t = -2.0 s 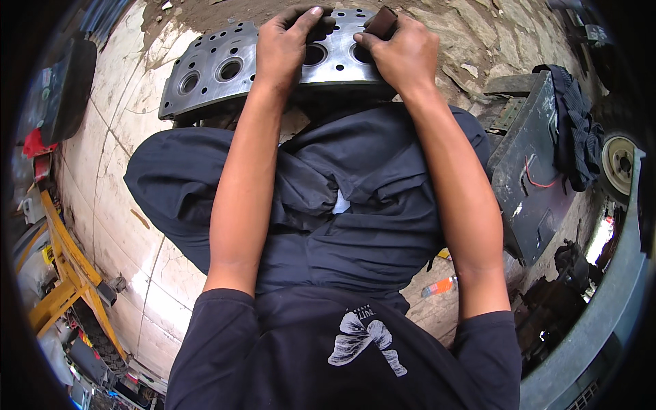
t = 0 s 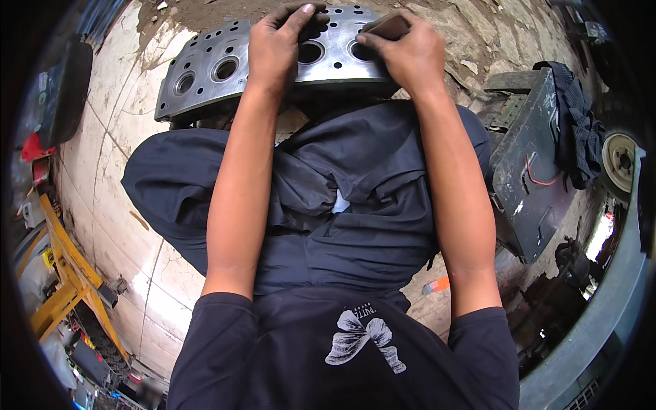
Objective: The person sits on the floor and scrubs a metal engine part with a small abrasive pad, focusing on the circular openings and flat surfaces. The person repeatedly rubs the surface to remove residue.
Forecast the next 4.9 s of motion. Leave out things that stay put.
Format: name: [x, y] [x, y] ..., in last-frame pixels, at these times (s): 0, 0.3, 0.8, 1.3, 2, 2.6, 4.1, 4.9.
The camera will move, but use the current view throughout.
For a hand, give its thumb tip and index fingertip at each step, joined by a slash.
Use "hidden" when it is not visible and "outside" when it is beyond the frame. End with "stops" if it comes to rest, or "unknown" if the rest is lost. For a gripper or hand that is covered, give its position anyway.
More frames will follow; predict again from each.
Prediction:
folded brown abrasive pad: [387, 27] [374, 27] [375, 23] [364, 28] [384, 30] [376, 32] [365, 38] [427, 13]
left hand: [307, 9]/[316, 10] [310, 1]/[319, 5] [311, 2]/[320, 6] [310, 3]/[319, 7] [328, 16]/[326, 12] [325, 13]/[327, 9] [323, 9]/[327, 9] [346, 46]/[327, 13]
right hand: [366, 31]/[381, 25] [355, 31]/[371, 22] [350, 28]/[371, 18] [352, 29]/[367, 21] [363, 41]/[375, 25] [357, 38]/[364, 25] [349, 36]/[356, 25] [390, 3]/[402, 2]

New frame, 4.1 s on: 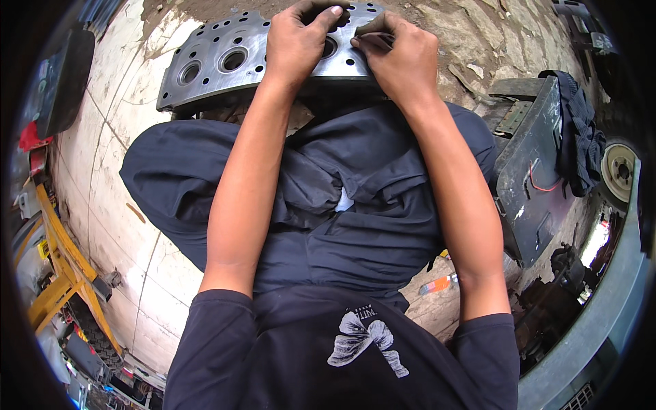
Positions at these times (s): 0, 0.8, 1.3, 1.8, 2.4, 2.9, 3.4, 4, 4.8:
folded brown abrasive pad: [376, 40] [440, 19] [470, 23] [507, 34] [495, 32] [399, 47] [393, 45] [399, 50] [401, 51]
left hand: [334, 8]/[338, 8] [356, 47]/[337, 12] [323, 7]/[312, 4] [322, 27]/[307, 12] [352, 49]/[330, 8] [339, 27]/[328, 9] stops
right hand: [360, 37]/[368, 26] [404, 6]/[415, 5] [430, 1]/[440, 3] [477, 12]/[481, 11] [458, 15]/[472, 9] [391, 48]/[385, 28] [389, 46]/[381, 33] [392, 49]/[387, 36] [394, 48]/[389, 35]

